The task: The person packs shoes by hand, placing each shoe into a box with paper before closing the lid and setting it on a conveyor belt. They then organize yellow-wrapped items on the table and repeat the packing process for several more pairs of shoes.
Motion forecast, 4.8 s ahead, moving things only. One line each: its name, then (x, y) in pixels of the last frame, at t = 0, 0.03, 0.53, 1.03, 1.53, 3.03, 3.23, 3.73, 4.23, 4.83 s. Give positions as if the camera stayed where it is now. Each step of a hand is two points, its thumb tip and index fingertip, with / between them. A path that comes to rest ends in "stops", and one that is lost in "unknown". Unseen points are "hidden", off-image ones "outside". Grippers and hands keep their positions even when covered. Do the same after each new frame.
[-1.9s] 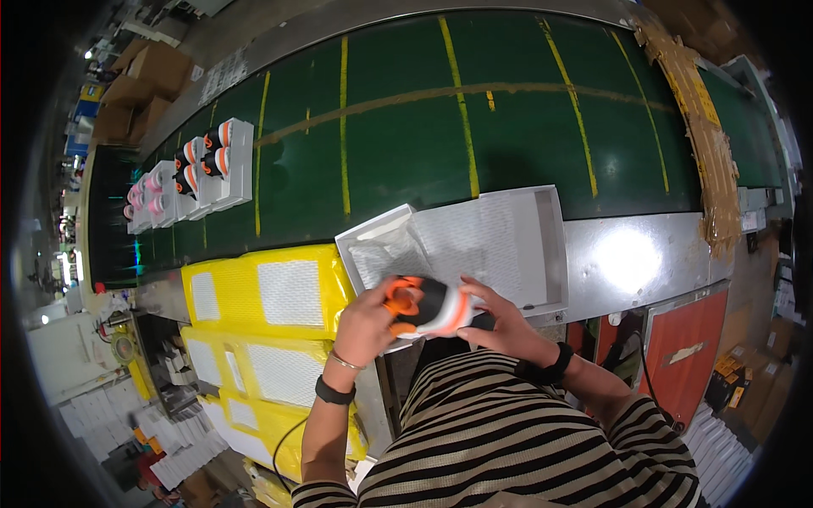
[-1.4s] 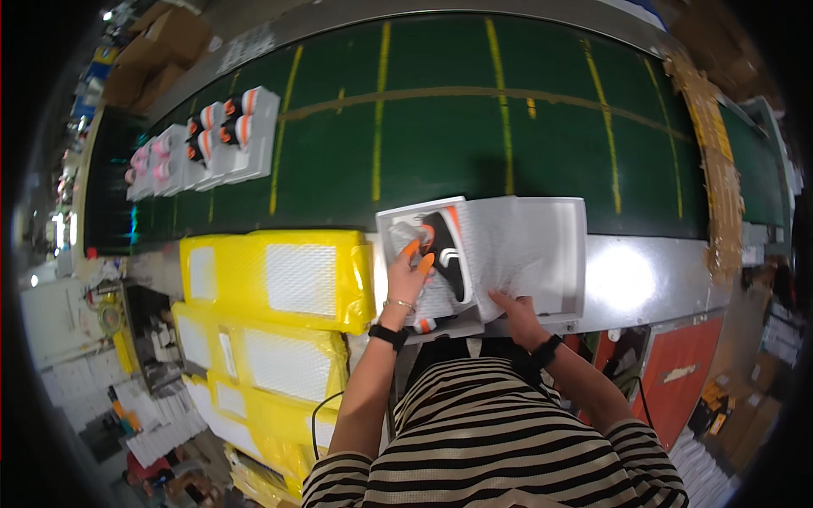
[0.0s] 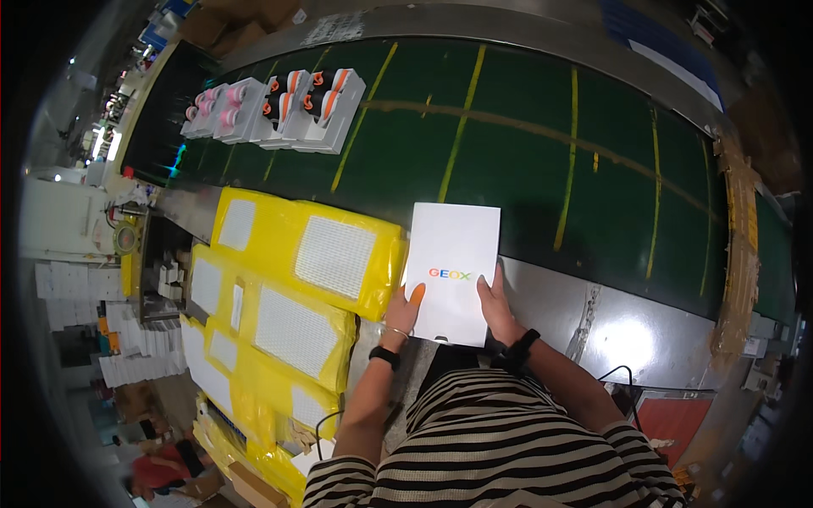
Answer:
white shoe box: (451, 274) (450, 274) (484, 268) (759, 275) (777, 241) hidden hidden hidden hidden hidden
white shoe box lid: (452, 272) (452, 272) (482, 266) (765, 271) (780, 241) hidden hidden hidden hidden hidden
white shoe box: (330, 114) (330, 114) (330, 114) (330, 114) (330, 114) (536, 281) (538, 280) (554, 280) (530, 273) (443, 278)
white shoe box lid: hidden hidden hidden hidden hidden hidden hidden hidden (568, 282) (539, 268)
black and orange sneaker: (329, 81) (329, 81) (329, 81) (329, 81) (329, 81) (603, 271) (670, 284) (659, 349) stops
black and orange sneaker: (320, 104) (320, 104) (320, 104) (320, 104) (320, 104) (593, 311) (640, 302) (640, 332) stops
left hand: (425, 289)/(412, 279) (426, 288)/(413, 281) (442, 282)/(446, 291) (529, 305)/(528, 294) (431, 232)/(422, 219) (520, 338)/(535, 332) (532, 342)/(536, 339) (556, 351)/(553, 345) (541, 354)/(539, 348) (462, 350)/(468, 351)
right hand: (481, 279)/(490, 265) (482, 277)/(491, 263) (507, 302)/(515, 277) (747, 313)/(735, 294) (565, 284)/(559, 281) (599, 321)/(615, 300) (648, 329)/(659, 330) (582, 361)/(616, 325) (549, 358)/(568, 303) (558, 342)/(558, 316)

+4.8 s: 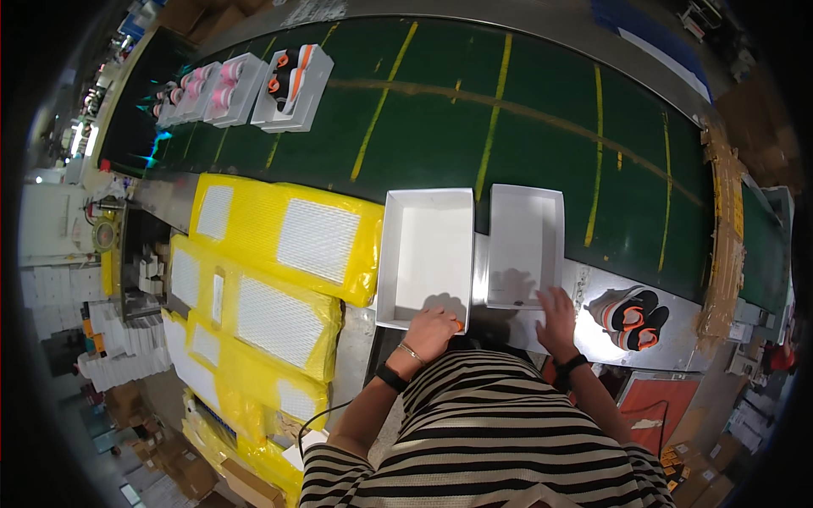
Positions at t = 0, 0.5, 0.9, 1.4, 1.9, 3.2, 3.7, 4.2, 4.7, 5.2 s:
white shoe box: (427, 258) (471, 258) (461, 260) (460, 257) (461, 247) (420, 231) stops
white shoe box lid: (525, 246) (558, 274) (544, 269) stops
black and orange sneaker: (645, 329) (645, 329) (645, 329) (645, 329) (645, 329) (645, 329) (642, 333) (550, 276) (416, 252) hidden
white tissue paper sheet: hidden hidden (309, 241) (363, 238) (366, 245) (439, 257) (466, 259) (416, 251) (425, 241) (468, 252)
left hand: (450, 333)/(455, 334) (469, 312)/(469, 301) (318, 237)/(312, 239) (362, 244)/(356, 247) (372, 259)/(364, 249) (323, 245)/(314, 246) (315, 242)/(303, 237) (311, 246)/(301, 242) (369, 283)/(357, 258) (456, 267)/(457, 243)
right hand: (546, 322)/(546, 296) (544, 337)/(540, 329) (529, 297)/(531, 280) (479, 294)/(503, 265) (498, 279)/(506, 244) (566, 270)/(567, 265) (631, 329)/(652, 335) (542, 313)/(573, 278) (410, 270)/(421, 244) (504, 280)/(510, 261)

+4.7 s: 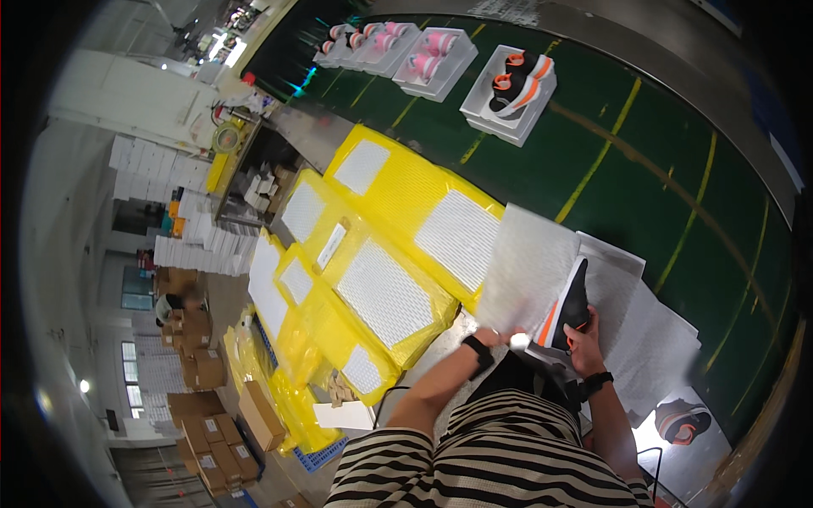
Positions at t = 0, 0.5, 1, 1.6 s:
black and orange sneaker: (682, 422) (682, 422) (682, 422) (587, 335)
white tissue paper sheet: (584, 305) (617, 332) (612, 329) (647, 341)
left hand: (515, 319)/(512, 291) (598, 338)/(607, 317) (574, 342)/(583, 329) (601, 372)/(608, 357)
right hand: (561, 326)/(576, 303) (626, 363)/(638, 349) (662, 425)/(676, 429) (624, 407)/(645, 383)

